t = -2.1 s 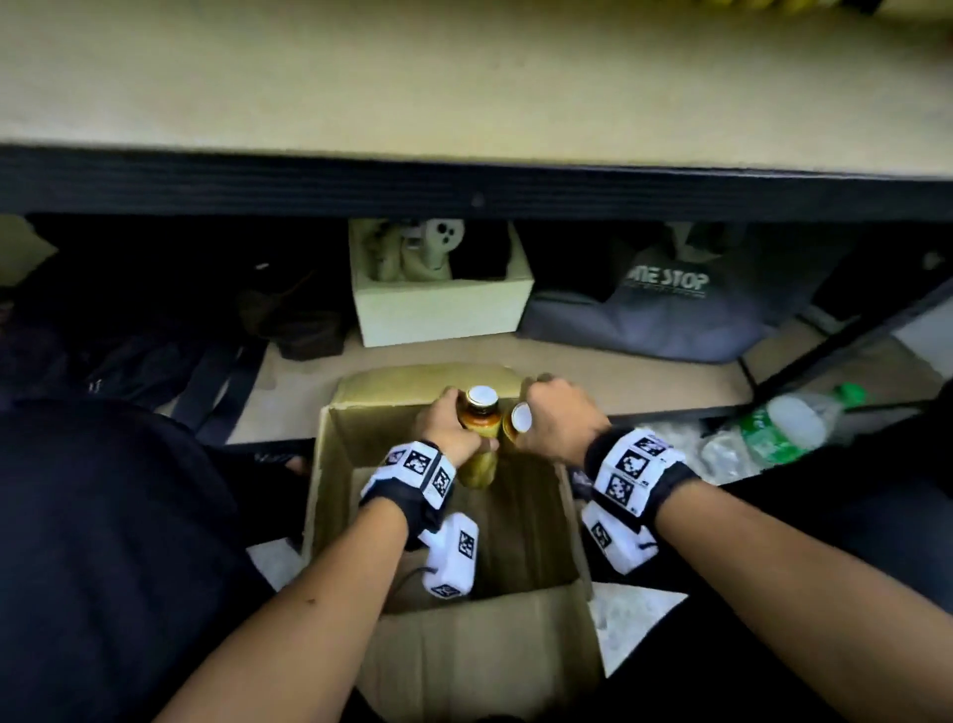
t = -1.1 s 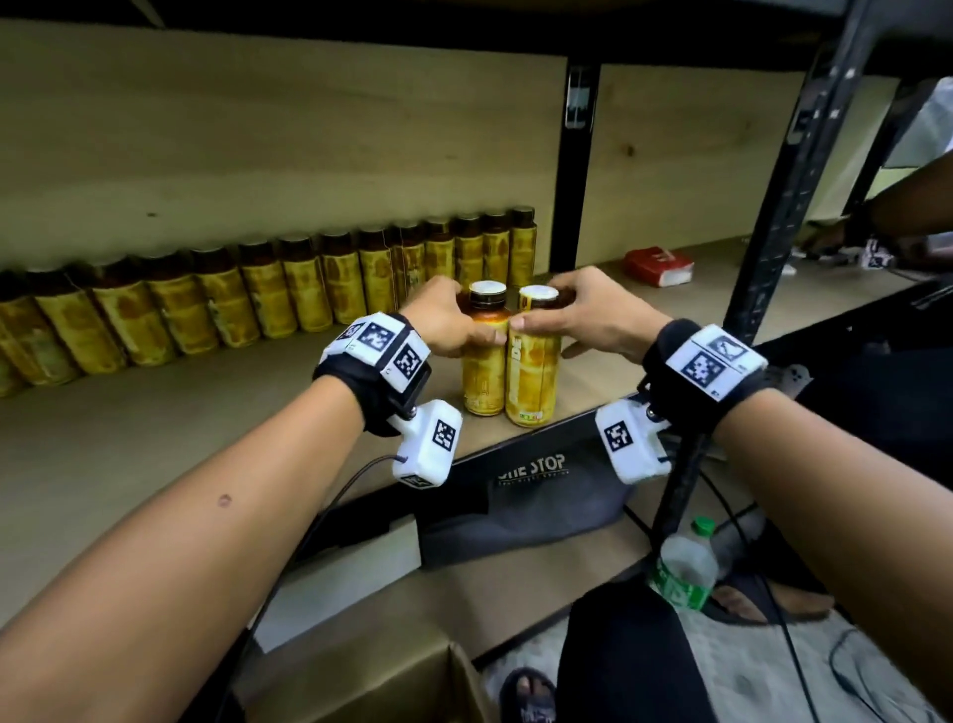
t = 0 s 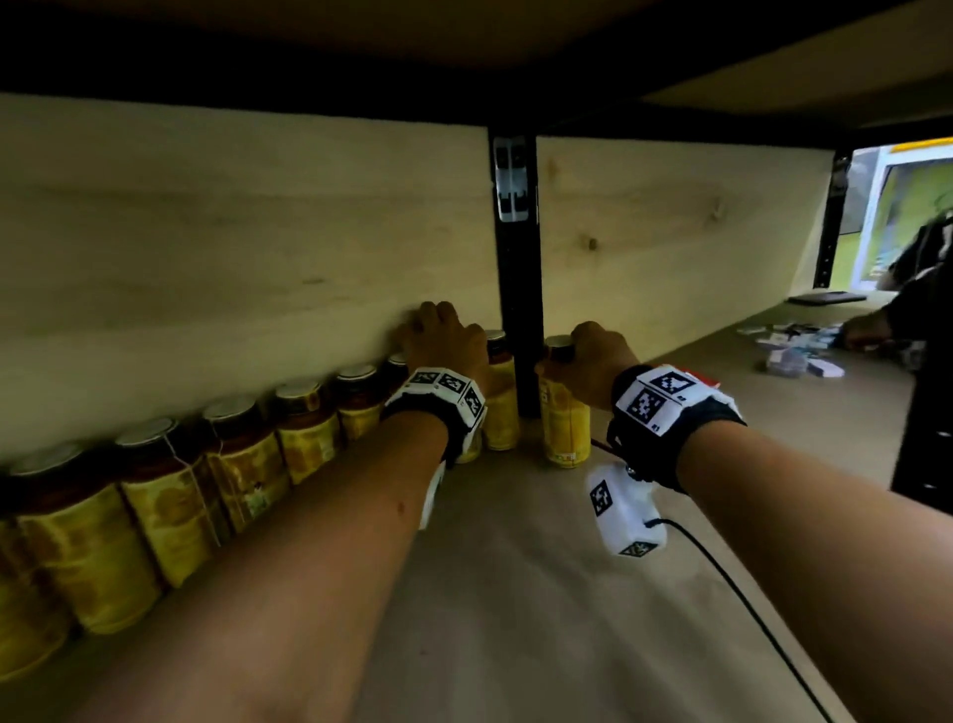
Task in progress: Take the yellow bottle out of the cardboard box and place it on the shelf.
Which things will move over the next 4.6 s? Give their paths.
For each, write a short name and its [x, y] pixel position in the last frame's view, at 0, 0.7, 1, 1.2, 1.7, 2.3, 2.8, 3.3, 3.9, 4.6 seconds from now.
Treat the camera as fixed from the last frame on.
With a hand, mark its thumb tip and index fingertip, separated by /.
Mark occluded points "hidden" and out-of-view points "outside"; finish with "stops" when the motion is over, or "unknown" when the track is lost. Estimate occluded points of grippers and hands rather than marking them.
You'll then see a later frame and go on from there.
yellow bottle: [564, 405] [532, 381] [532, 398] stops
left hand: [512, 380]/[467, 340] [488, 364]/[464, 326] [259, 633]/[233, 626] outside unknown
right hand: [538, 362]/[566, 346] [516, 392]/[543, 370] [360, 590]/[361, 588] outside unknown

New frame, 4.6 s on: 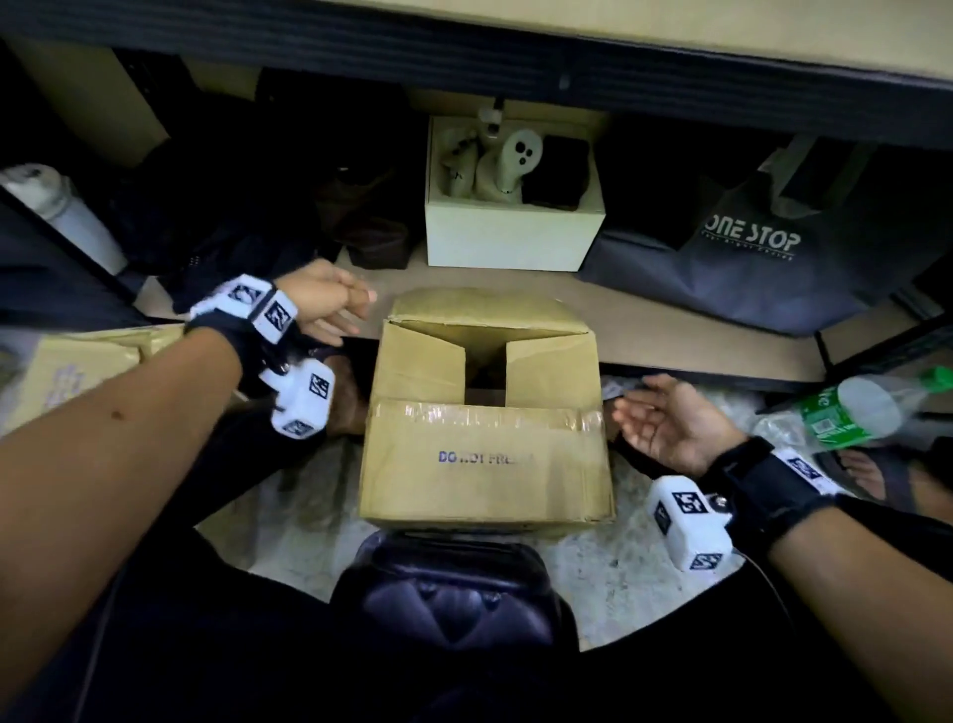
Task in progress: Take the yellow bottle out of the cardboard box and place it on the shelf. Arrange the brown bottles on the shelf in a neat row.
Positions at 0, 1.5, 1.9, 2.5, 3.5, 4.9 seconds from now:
cardboard box: [485, 425] [489, 422] [486, 435] [490, 438] [549, 151] hidden
left hand: [380, 301]/[375, 304] [379, 403]/[386, 376] [378, 386]/[381, 390] [387, 361]/[381, 366] outside unknown
right hand: [637, 380]/[620, 392] [633, 362]/[622, 360] unknown

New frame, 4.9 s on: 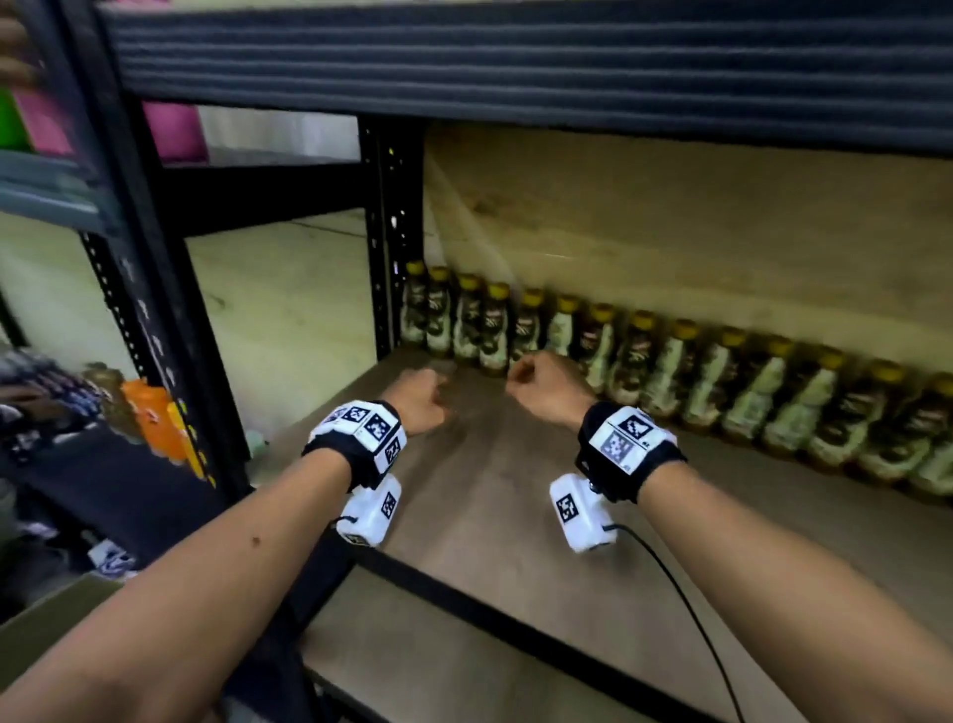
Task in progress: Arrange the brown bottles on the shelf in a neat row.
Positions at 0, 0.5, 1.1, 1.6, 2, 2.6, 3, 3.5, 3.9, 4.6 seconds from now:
brown bottle with yellow cap: [438, 312] [438, 312] [438, 312] [438, 312] [438, 312] [436, 308] [454, 314] [469, 307] stops
brown bottle with yellow cap: [468, 318] [440, 305] [406, 325] [365, 333] [385, 335] [390, 329] [385, 331] stops
brown bottle with yellow cap: [496, 326] [487, 326] [466, 352] [420, 353] [483, 405] stops
left hand: [451, 411]/[449, 399] [464, 277]/[471, 267] [422, 294]/[419, 296] [398, 314]/[390, 307] [410, 327]/[410, 308] stops
right hand: [506, 383]/[508, 385] [488, 300]/[504, 277] [444, 326]/[468, 317] [395, 327]/[410, 309] [440, 249]/[462, 266] [425, 288]/[451, 268] [456, 292]/[472, 282] [423, 260]/[439, 236] unknown

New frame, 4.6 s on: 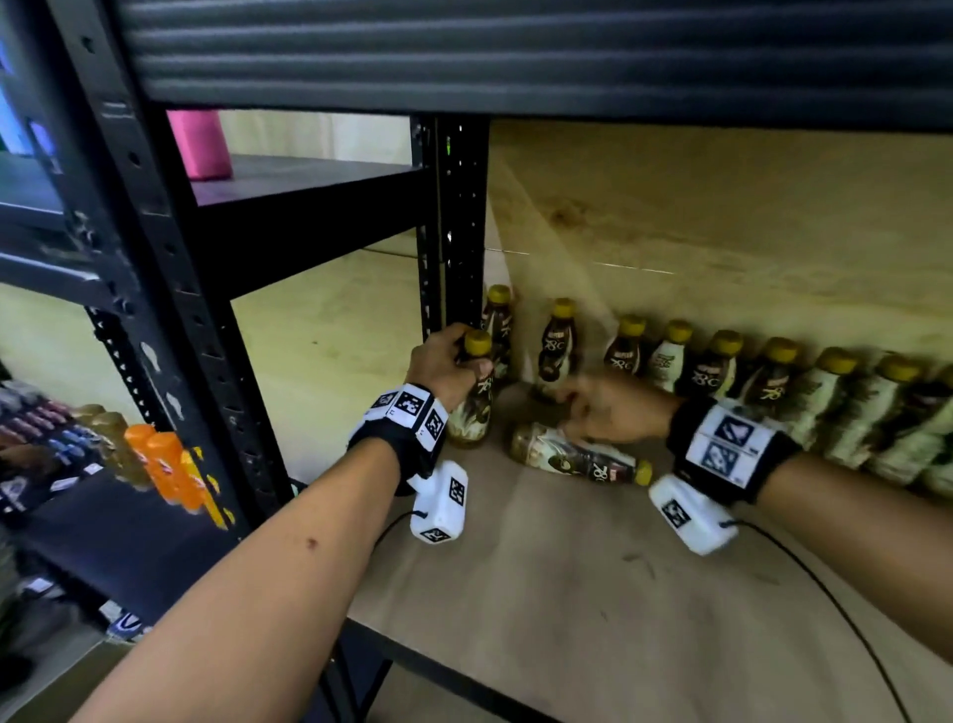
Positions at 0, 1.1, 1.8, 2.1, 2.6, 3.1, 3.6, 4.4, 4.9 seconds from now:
brown bottle with yellow cap: [578, 456] [531, 402] [540, 404] [548, 393] stops
brown bottle with yellow cap: [625, 350] [625, 350] [625, 350] [625, 350] [650, 392] [674, 434] [464, 458] [414, 451] [412, 448]
brown bottle with yellow cap: [669, 359] [669, 359] [669, 359] [669, 359] [703, 452] [726, 489] [517, 497] [496, 481] [495, 482]
left hand: [488, 363]/[484, 339] [476, 354]/[472, 341] [480, 352]/[463, 341] [549, 297]/[548, 266] [665, 359]/[639, 335] [690, 416]/[694, 401] [479, 422]/[475, 398] [419, 415]/[433, 394] [403, 415]/[417, 386]
right hand: [560, 436]/[558, 410] [526, 394]/[540, 371] [557, 398]/[559, 353] [663, 366]/[662, 317] [715, 454]/[723, 427] [708, 454]/[716, 439] [509, 462]/[507, 434] [495, 448]/[501, 433] [485, 450]/[506, 442]

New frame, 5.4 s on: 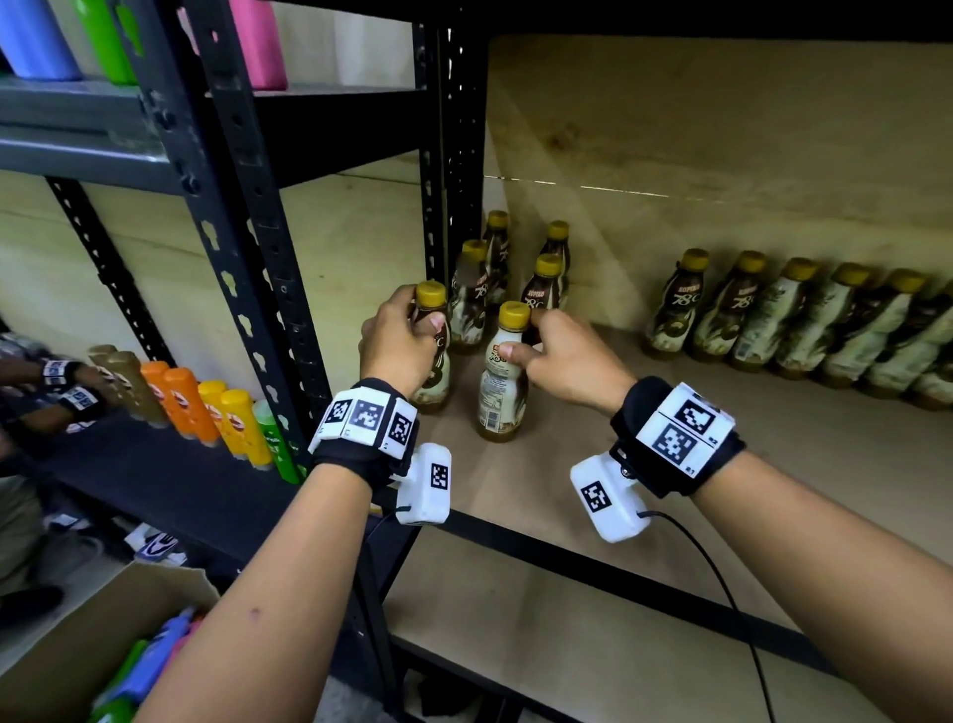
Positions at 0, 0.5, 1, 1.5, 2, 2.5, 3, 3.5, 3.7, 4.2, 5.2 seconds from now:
brown bottle with yellow cap: [676, 303] [676, 303] [683, 291] [632, 274] [609, 277] [615, 274] stops
brown bottle with yellow cap: [727, 307] [727, 307] [728, 308] [698, 292] stops
brown bottle with yellow cap: [773, 315] [773, 315] [773, 315] [773, 315] [773, 315] [773, 315] [773, 315] [797, 316] [811, 315] [661, 344] [619, 330]
brown bottle with yellow cap: [822, 322] [822, 322] [822, 322] [822, 322] [822, 322] [822, 322] [822, 322] [830, 342] [854, 353] [709, 359] [690, 349]
left hand: [433, 311]/[432, 292] [592, 214]/[595, 179] [694, 303]/[669, 291] [632, 263]/[639, 295] [619, 290]/[596, 269] [623, 290]/[605, 277] [638, 291]/[595, 269] [797, 299]/[779, 286] [804, 312]/[782, 300] [662, 333]/[640, 309] [623, 320]/[588, 291]
right hand: [498, 345]/[510, 334] [690, 254]/[726, 205] [738, 287]/[741, 279] [679, 277]/[703, 273] [680, 274]/[712, 268] [687, 276]/[709, 266] [716, 260]/[745, 219] [849, 321]/[847, 278] [861, 359]/[861, 317] [701, 327]/[694, 311] [673, 321]/[678, 305]

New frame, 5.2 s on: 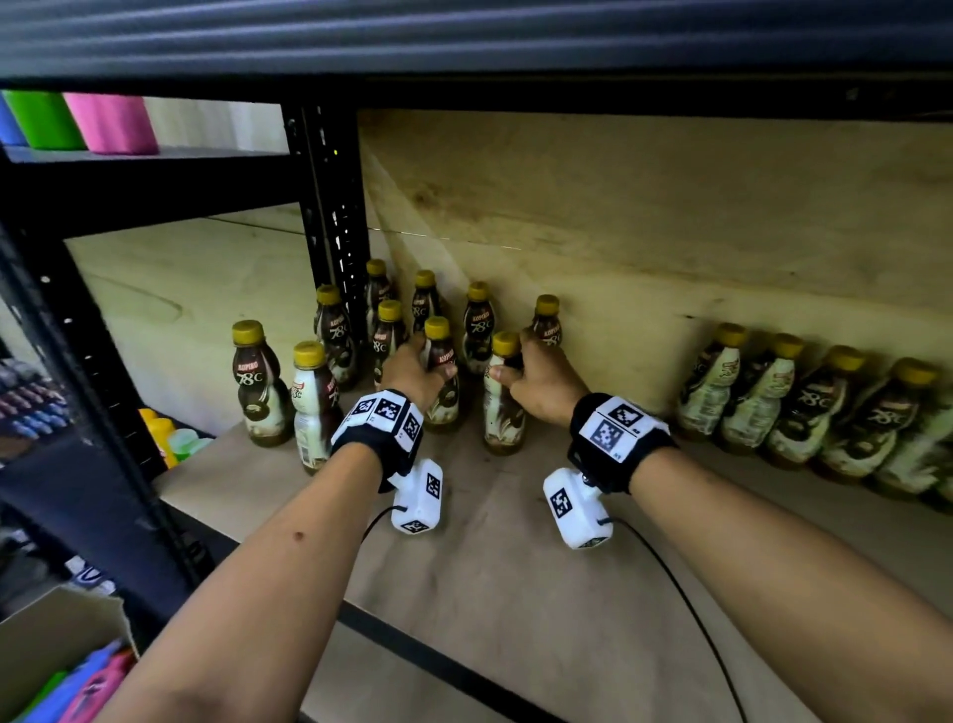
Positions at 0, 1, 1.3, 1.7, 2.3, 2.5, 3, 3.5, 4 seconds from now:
brown bottle with yellow cap: [503, 394] [504, 373] stops
brown bottle with yellow cap: [710, 382] [710, 382] [710, 381] [701, 402] [492, 444] [403, 435] [377, 438] stops
brown bottle with yellow cap: [761, 394] [761, 394] [755, 418] [761, 435] [540, 469] [446, 459] stops
left hand: [453, 364]/[430, 335] [661, 331]/[654, 310] [736, 379]/[711, 351] [719, 383]/[716, 366] [503, 430]/[507, 407] [408, 416]/[409, 392] [375, 421]/[366, 401] [374, 422]/[359, 410] [384, 418]/[358, 396]
right hand: [490, 366]/[505, 351] [736, 366]/[743, 319] [753, 423]/[758, 370] [766, 415]/[763, 415] [527, 441]/[517, 414] [423, 431]/[424, 406] [429, 435]/[435, 400] [432, 437]/[430, 408] [438, 420]/[440, 381]

